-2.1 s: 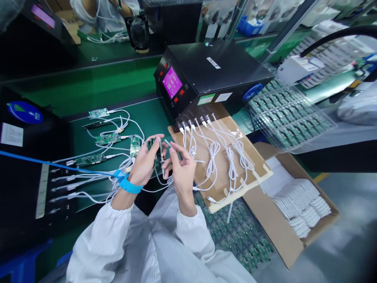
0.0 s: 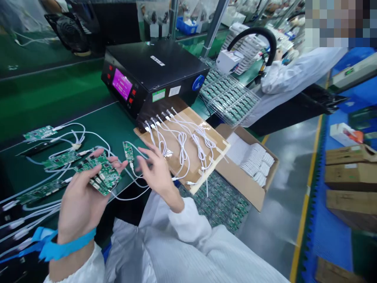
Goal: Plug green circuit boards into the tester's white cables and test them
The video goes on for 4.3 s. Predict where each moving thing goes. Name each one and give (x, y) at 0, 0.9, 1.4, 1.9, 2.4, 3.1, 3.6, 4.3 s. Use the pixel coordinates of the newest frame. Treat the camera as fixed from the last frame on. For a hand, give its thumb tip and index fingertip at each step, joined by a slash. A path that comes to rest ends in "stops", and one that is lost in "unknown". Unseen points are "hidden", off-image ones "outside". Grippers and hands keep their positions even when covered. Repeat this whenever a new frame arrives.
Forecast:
stack of green circuit boards: (101, 173) (155, 165) (158, 163) (161, 163) (166, 163) (171, 164) (172, 168) (173, 169)
green circuit board: hidden (168, 163) (172, 161) (171, 159) (174, 160) (183, 160) stops
left hand: (101, 163)/(101, 151) (168, 154)/(158, 149) (172, 154)/(162, 148) (177, 157)/(165, 151) (181, 157)/(171, 149) (183, 160)/(173, 152) (177, 156)/(176, 154) (178, 158)/(178, 157)
right hand: (135, 155)/(134, 148) (181, 174)/(176, 168) (183, 171)/(178, 166) (184, 169)/(179, 163) (180, 171)/(177, 167) (197, 146)/(188, 140) (185, 157)/(179, 153) (186, 158)/(184, 159)

